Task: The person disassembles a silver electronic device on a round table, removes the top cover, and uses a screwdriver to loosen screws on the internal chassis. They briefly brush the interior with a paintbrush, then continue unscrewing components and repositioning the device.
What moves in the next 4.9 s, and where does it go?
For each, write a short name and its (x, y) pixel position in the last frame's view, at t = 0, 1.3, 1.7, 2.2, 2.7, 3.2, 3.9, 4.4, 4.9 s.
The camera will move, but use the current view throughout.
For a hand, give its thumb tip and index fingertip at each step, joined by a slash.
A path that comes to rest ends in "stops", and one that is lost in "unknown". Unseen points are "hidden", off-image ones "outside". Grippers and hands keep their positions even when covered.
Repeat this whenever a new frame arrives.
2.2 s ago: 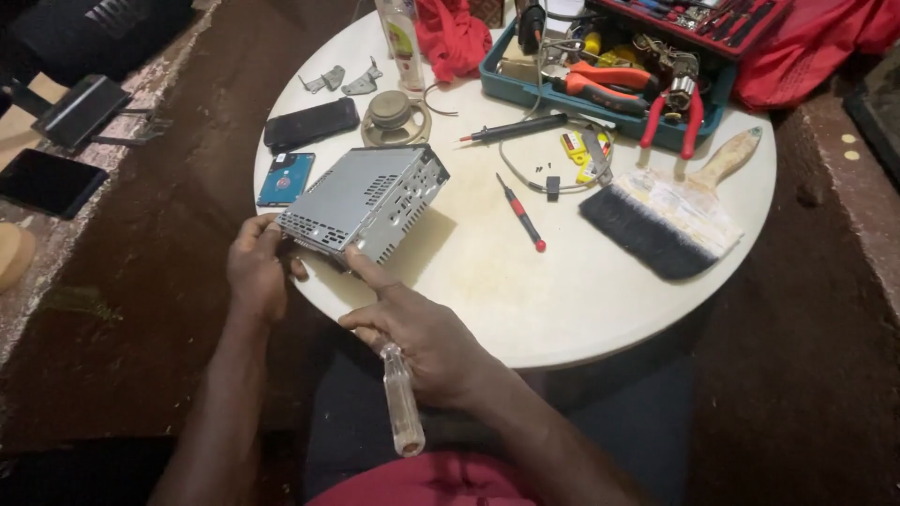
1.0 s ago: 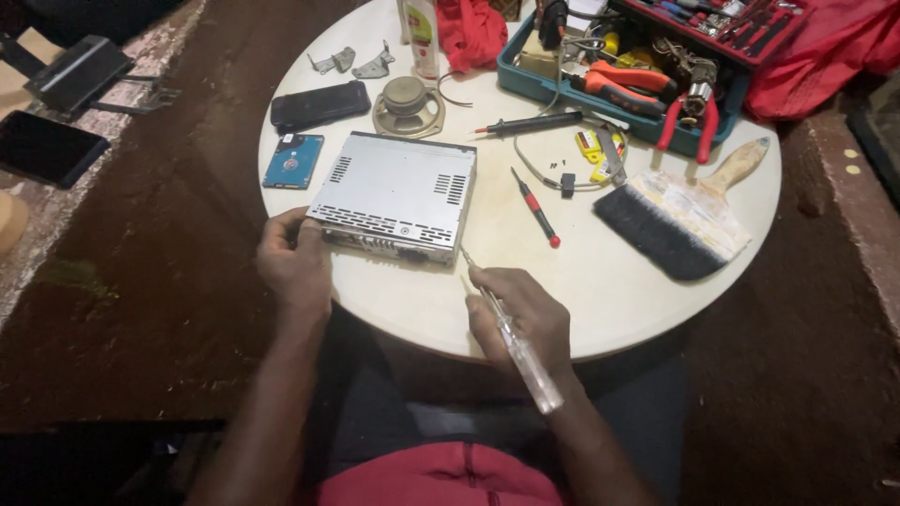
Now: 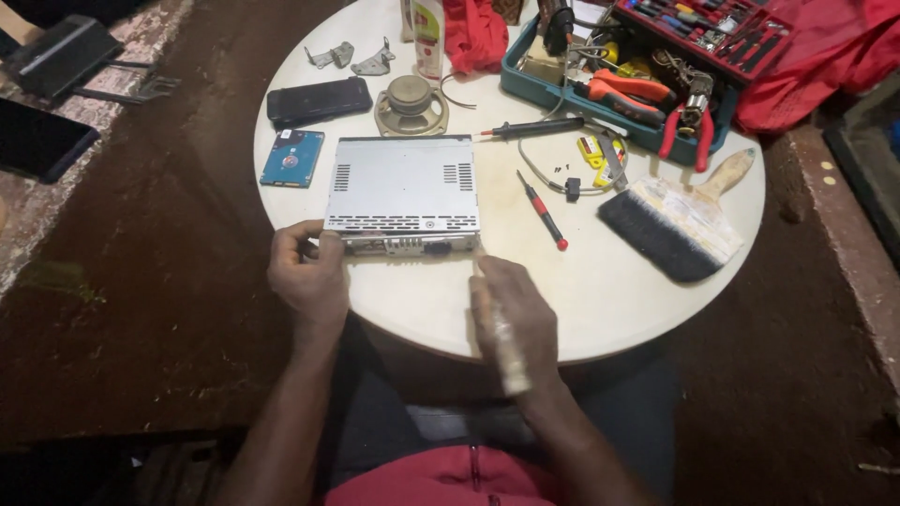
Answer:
silver vented metal cover: (404, 187) (451, 210) (587, 196) (558, 183) (403, 211) (323, 91) (333, 70) (336, 76) (312, 81)
clear-handled screwdriver: (499, 326) (612, 261) (749, 269) (712, 263) (568, 238) (556, 296) (541, 279) (539, 281) (511, 216)
left hand: (328, 239)/(324, 232) (412, 306)/(416, 292) (434, 308)/(446, 287) (328, 290)/(336, 278) (354, 267)/(361, 254) (268, 113)/(280, 106) (281, 83)/(289, 88) (286, 95)/(281, 96) (298, 147)/(293, 141)
right hand: (474, 278)/(475, 257) (555, 238)/(572, 206) (666, 235)/(713, 209) (634, 223)/(681, 205) (492, 225)/(527, 201) (521, 262)/(532, 250) (506, 257)/(515, 242) (502, 259)/(513, 247) (481, 194)/(487, 182)

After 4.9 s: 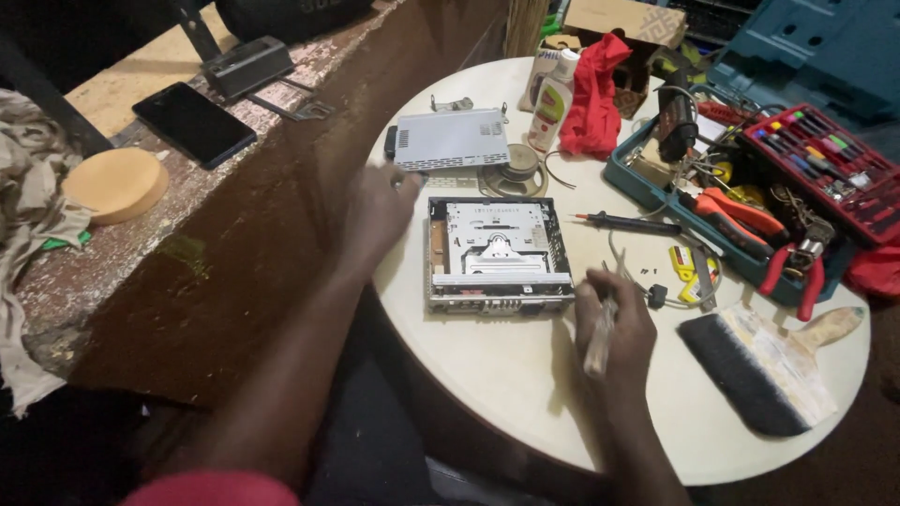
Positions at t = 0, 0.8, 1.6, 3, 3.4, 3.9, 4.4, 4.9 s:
silver car stereo chassis: (496, 254) (515, 234) (506, 235) stops
left hand: (416, 190)/(410, 182) (445, 231)/(441, 203) (434, 239)/(428, 199) (438, 204)/(453, 206) (448, 197)/(459, 207) (452, 198)/(466, 209) (443, 216)/(452, 227) (458, 242)/(461, 222)

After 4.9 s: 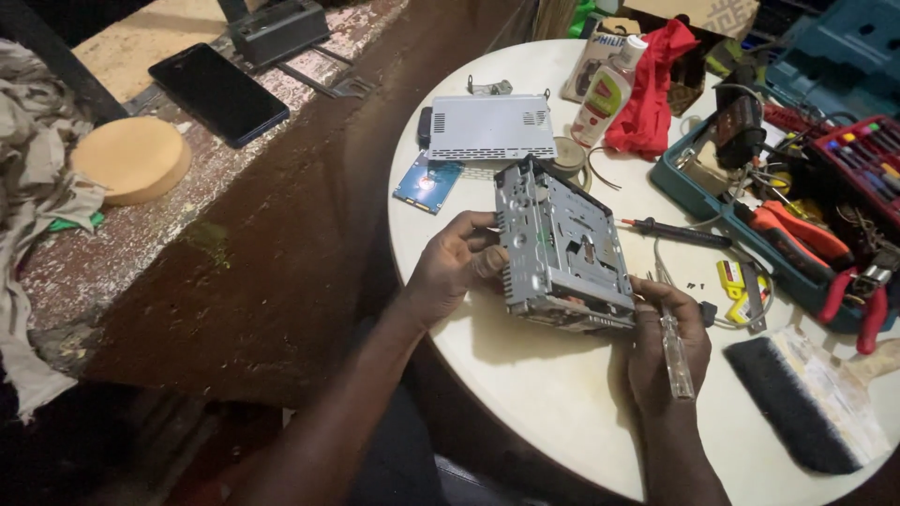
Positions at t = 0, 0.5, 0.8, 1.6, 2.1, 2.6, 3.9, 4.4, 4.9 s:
clear-handled screwdriver: (671, 335) (669, 332) (670, 334) (660, 342) (672, 349) (682, 350) (634, 350) (645, 353) (656, 365)
left hand: (508, 252)/(507, 226) (498, 269)/(504, 230) (500, 259)/(503, 230) (497, 240)/(497, 206) (496, 246)/(499, 208) (500, 254)/(497, 200) (502, 230)/(510, 199) stops
right hand: (642, 309)/(639, 287) (635, 305)/(637, 286) (631, 307)/(639, 286) (621, 311)/(639, 294) (640, 319)/(642, 295) (651, 318)/(656, 300) (578, 329)/(625, 310) (585, 333)/(639, 307) (594, 344)/(655, 312)

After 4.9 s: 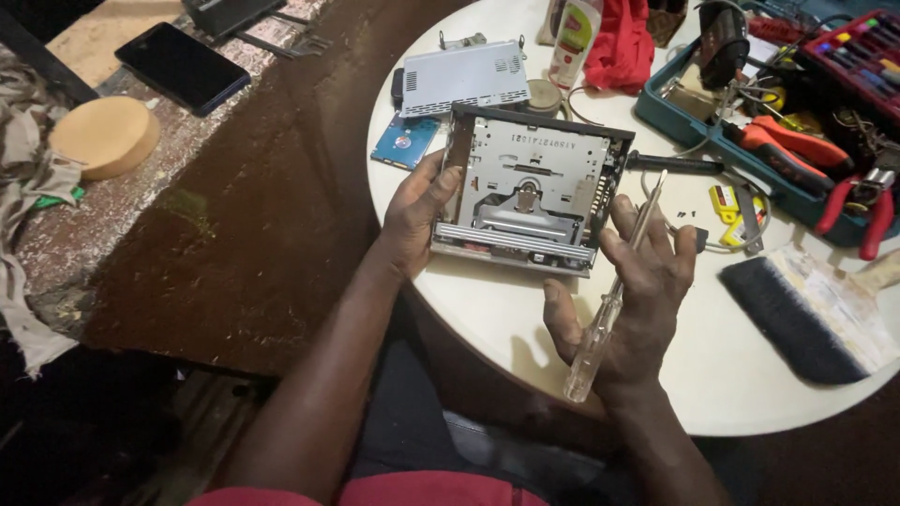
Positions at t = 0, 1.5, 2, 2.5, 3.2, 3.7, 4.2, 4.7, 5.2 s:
clear-handled screwdriver: (613, 295) (637, 303) (637, 311) (619, 290) (667, 313) (616, 321) (614, 313) (602, 307) (636, 292)
right hand: (554, 283)/(606, 240) (581, 288)/(637, 241) (587, 294)/(635, 252) (572, 279)/(616, 226) (622, 288)/(664, 225) (569, 294)/(574, 282) (568, 291)/(569, 286) (562, 289)/(562, 273) (598, 271)/(591, 284)

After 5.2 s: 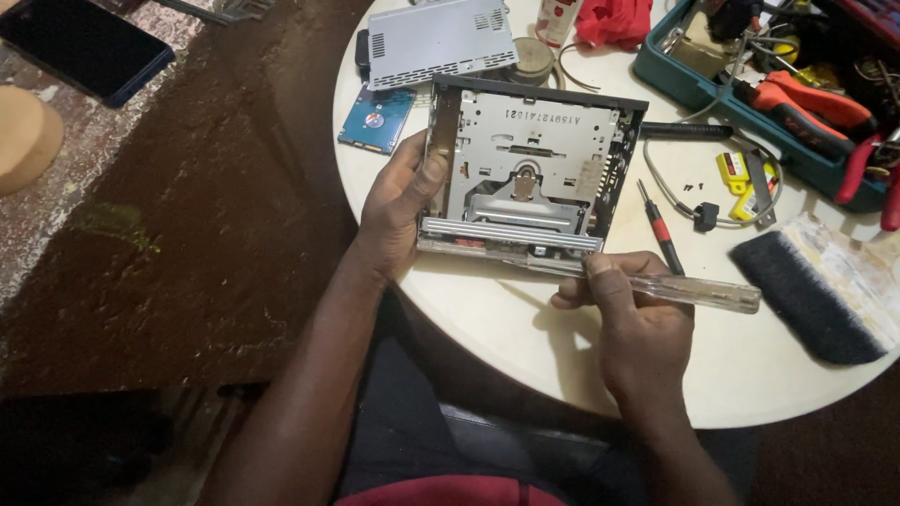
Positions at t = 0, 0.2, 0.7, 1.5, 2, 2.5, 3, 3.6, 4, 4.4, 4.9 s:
clear-handled screwdriver: (640, 282) (628, 279) (635, 283) (614, 295) (682, 309) (601, 275) (663, 292) (683, 283) (642, 302) (621, 306) (648, 303)
right hand: (596, 260)/(588, 273) (591, 256)/(581, 268) (604, 258)/(596, 273) (565, 263)/(559, 274) (644, 268)/(628, 286) (568, 246)/(577, 264) (619, 253)/(608, 275) (625, 240)/(614, 263) (593, 260)/(584, 271) (567, 271)/(565, 271) (600, 264)/(588, 278)

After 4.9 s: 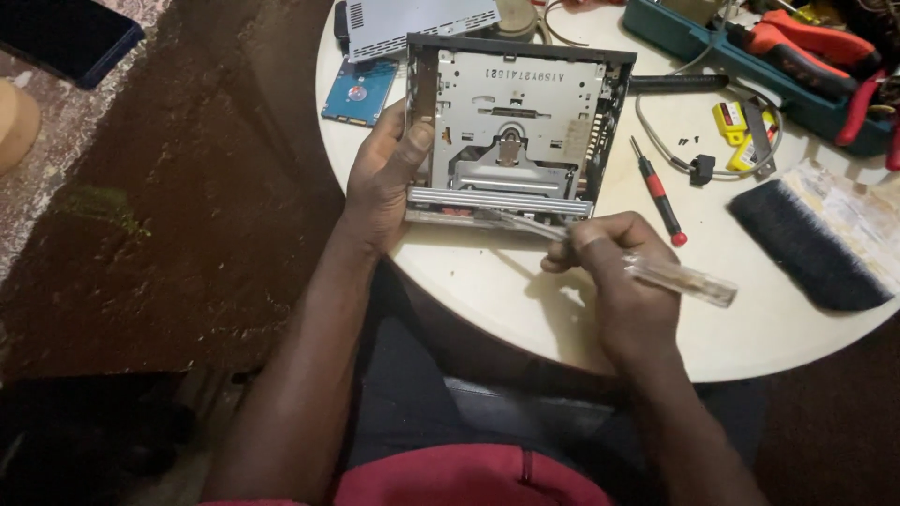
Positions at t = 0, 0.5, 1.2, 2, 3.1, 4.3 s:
silver car stereo chassis: (515, 134) (512, 135) (526, 142) (492, 146) (485, 141) (491, 135)
clear-handled screwdriver: (626, 261) (619, 263) (575, 282) (626, 249) (582, 253) hidden
wide paintbrush with wooden handle: (832, 229) (832, 229) (832, 229) (832, 229) hidden (468, 266)
left hand: (426, 130)/(435, 95) (425, 133)/(435, 96) (435, 141)/(435, 110) (436, 126)/(428, 99) (392, 125)/(415, 79) (414, 115)/(433, 91)
right hand: (583, 229)/(572, 243) (581, 241)/(568, 257) (528, 254)/(532, 248) (596, 232)/(634, 233) unknown

